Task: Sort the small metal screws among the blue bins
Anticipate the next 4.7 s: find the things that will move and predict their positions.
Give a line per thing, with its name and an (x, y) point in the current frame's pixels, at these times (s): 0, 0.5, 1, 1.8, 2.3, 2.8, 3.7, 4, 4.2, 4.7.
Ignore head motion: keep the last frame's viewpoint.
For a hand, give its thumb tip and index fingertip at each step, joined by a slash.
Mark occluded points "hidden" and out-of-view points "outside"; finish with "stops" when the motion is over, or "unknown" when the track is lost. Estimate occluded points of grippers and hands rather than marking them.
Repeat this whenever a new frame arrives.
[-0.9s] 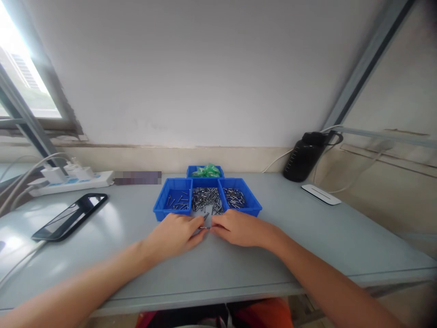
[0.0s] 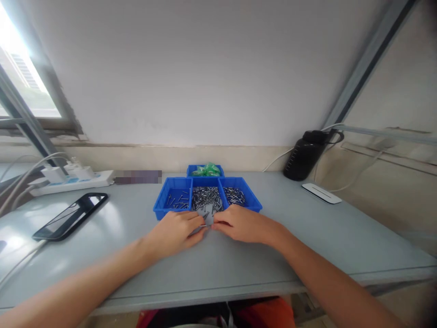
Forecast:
left hand: (204, 229)/(200, 230) (200, 236)/(202, 235) (204, 230)/(196, 232) (203, 229)/(193, 234) (205, 228)/(204, 228) (205, 230)/(209, 229) (206, 230)/(202, 230) (204, 230)/(196, 233) (204, 232)/(197, 235) (205, 230)/(204, 231)
right hand: (215, 226)/(223, 234) (218, 233)/(215, 235) (215, 226)/(220, 234) (214, 221)/(219, 231) (215, 224)/(221, 231) (213, 228)/(218, 236) (210, 230)/(212, 237) (213, 226)/(218, 232) (210, 227)/(218, 234) (212, 229)/(217, 238)

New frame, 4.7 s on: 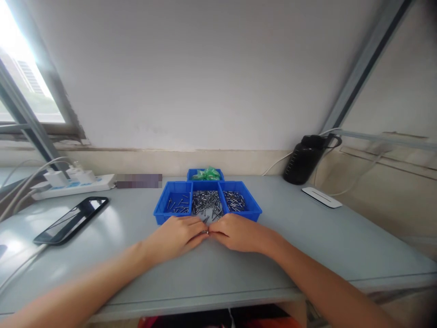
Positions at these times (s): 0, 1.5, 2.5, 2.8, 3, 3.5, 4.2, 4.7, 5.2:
left hand: (206, 235)/(205, 236) (205, 237)/(205, 237) (205, 232)/(203, 234) (205, 234)/(208, 234) (201, 236)/(202, 235) (202, 232)/(199, 235) (203, 235)/(195, 240) (203, 229)/(194, 235) (206, 236)/(201, 236)
right hand: (212, 234)/(217, 243) (215, 238)/(214, 238) (211, 231)/(215, 239) (211, 232)/(215, 240) (211, 238)/(214, 239) (213, 231)/(215, 236) (212, 227)/(213, 231) (212, 229)/(214, 235) (212, 232)/(213, 238)

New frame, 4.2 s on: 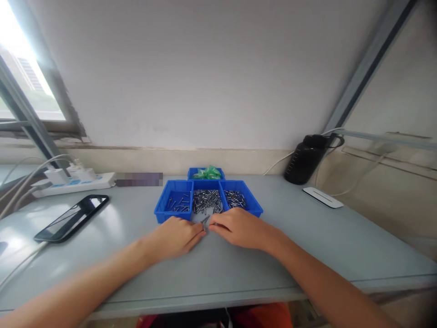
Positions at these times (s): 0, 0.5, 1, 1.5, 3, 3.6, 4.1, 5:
left hand: (204, 234)/(195, 238) (204, 228)/(194, 234) (206, 235)/(201, 235) (203, 230)/(196, 233) (202, 231)/(193, 235) (202, 226)/(196, 230) (199, 226)/(195, 229) (200, 232)/(199, 225)
right hand: (212, 226)/(213, 230) (212, 228)/(214, 234) (213, 231)/(214, 237) (214, 223)/(216, 229) (216, 223)/(223, 233) (215, 222)/(222, 232) (227, 223)/(215, 230) (222, 218)/(209, 220)

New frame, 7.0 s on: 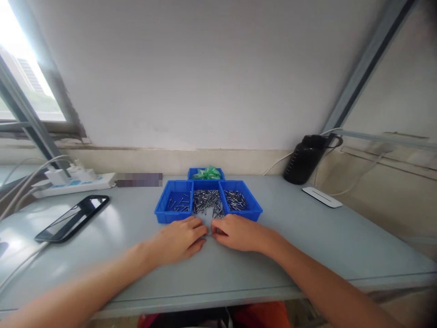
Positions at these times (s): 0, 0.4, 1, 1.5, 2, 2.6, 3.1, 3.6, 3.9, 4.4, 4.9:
left hand: (205, 241)/(206, 238) (203, 241)/(206, 238) (202, 238)/(200, 240) (203, 238)/(201, 238) (206, 240)/(211, 235) (203, 240)/(200, 241) (203, 239)/(200, 242) (204, 235)/(206, 235) (204, 237)/(203, 237) (203, 237)/(200, 238) (200, 237)/(196, 240)
right hand: (218, 234)/(217, 237) (217, 235)/(217, 237) (217, 234)/(216, 236) (216, 237)/(215, 238) (214, 234)/(215, 236) (213, 233)/(215, 236) (215, 233)/(216, 235) (214, 233)/(215, 238) (214, 233)/(215, 239) (214, 234)/(216, 238) (210, 236)/(211, 240)

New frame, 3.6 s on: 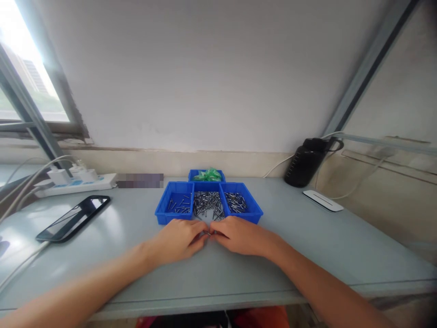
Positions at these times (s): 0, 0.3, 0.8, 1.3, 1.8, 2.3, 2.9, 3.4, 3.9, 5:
left hand: (205, 237)/(206, 237) (205, 239)/(203, 239) (203, 239)/(200, 240) (201, 238)/(197, 242) (200, 240)/(198, 241) (201, 241)/(199, 240) (202, 245)/(197, 249) (203, 245)/(196, 248) (203, 242)/(196, 247) (206, 237)/(202, 236)
right hand: (214, 235)/(216, 240) (215, 235)/(215, 241) (214, 236)/(217, 240) (210, 238)/(211, 242) (211, 239)/(214, 244) (211, 241)/(215, 245) (213, 236)/(216, 241) (211, 235)/(214, 239) (209, 236)/(205, 233) (215, 230)/(213, 233)

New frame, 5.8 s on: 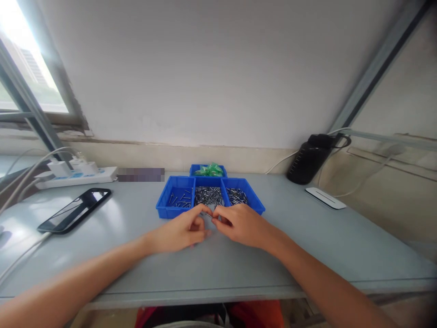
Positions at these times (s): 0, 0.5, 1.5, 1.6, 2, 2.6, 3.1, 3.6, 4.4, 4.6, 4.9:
small metal screw: (212, 216) (215, 211) (216, 211) (217, 211) (213, 213) (209, 220) (207, 225) (210, 224) stops
left hand: (211, 233)/(213, 220) (212, 234)/(215, 219) (210, 228)/(218, 214) (209, 228)/(218, 214) (212, 230)/(217, 216) (213, 239)/(211, 229) (211, 245)/(207, 236) (207, 241)/(204, 236) (208, 232)/(202, 235) (208, 230)/(202, 232) (209, 228)/(207, 227)

